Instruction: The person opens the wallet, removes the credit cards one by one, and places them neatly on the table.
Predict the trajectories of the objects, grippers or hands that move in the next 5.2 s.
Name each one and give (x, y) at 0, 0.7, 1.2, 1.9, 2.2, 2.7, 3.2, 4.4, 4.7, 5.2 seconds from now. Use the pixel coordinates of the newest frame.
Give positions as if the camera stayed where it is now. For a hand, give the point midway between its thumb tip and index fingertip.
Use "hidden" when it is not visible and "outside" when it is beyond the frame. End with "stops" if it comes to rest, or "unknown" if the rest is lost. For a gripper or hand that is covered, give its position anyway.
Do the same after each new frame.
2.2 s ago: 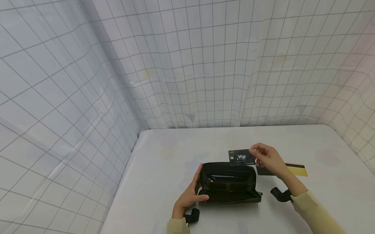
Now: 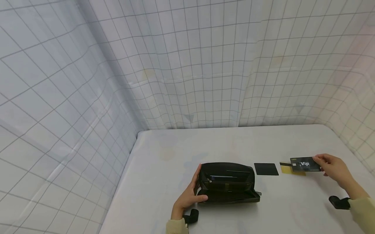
black VIP card: (305, 164) (320, 170) stops
right hand: (308, 158) (324, 163) (324, 166) (324, 168) (323, 168) (323, 168) (324, 168) (325, 164) (308, 155) (261, 160)

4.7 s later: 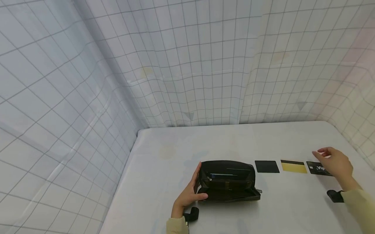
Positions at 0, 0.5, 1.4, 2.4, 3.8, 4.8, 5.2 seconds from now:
right hand: (310, 153) (262, 158) (237, 170) stops

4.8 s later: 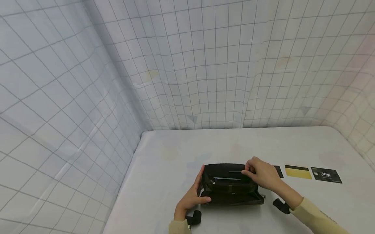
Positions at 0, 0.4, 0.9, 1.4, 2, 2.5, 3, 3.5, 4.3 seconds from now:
plain black card: hidden hidden (239, 174) (240, 173) (242, 171) (242, 168) (243, 166) (247, 162) (272, 165)
right hand: (238, 173) (241, 174) (243, 174) (245, 174) (246, 172) (248, 169) (247, 167) (250, 162) (274, 161)

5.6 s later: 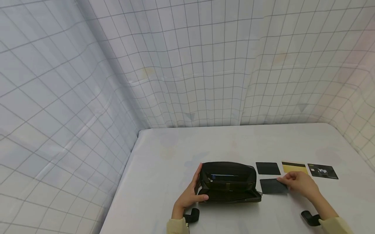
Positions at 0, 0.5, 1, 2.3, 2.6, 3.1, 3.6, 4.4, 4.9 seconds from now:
right hand: (274, 181) (274, 181) (274, 180) (275, 181) (269, 172) (235, 175) (228, 180) stops

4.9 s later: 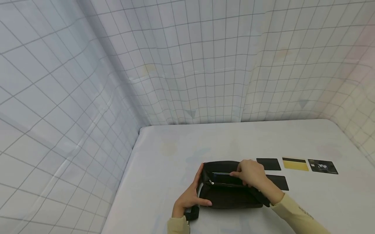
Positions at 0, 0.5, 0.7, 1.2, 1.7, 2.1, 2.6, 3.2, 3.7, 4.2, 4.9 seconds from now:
right hand: (228, 177) (225, 176) (224, 176) (226, 175) (227, 179) (228, 179) (228, 176) (227, 175) (228, 172) (229, 173) (234, 169)

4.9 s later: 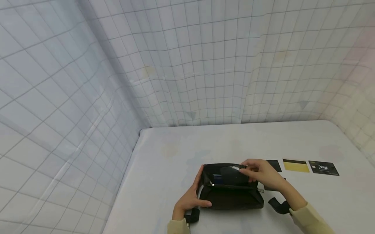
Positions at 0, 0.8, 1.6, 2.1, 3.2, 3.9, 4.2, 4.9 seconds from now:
plain black card: (234, 175) (240, 172) (277, 166) (301, 178) (305, 186) stops
right hand: (234, 170) (240, 165) (279, 162) (301, 175) (307, 185) (307, 185) (288, 179) (239, 174)

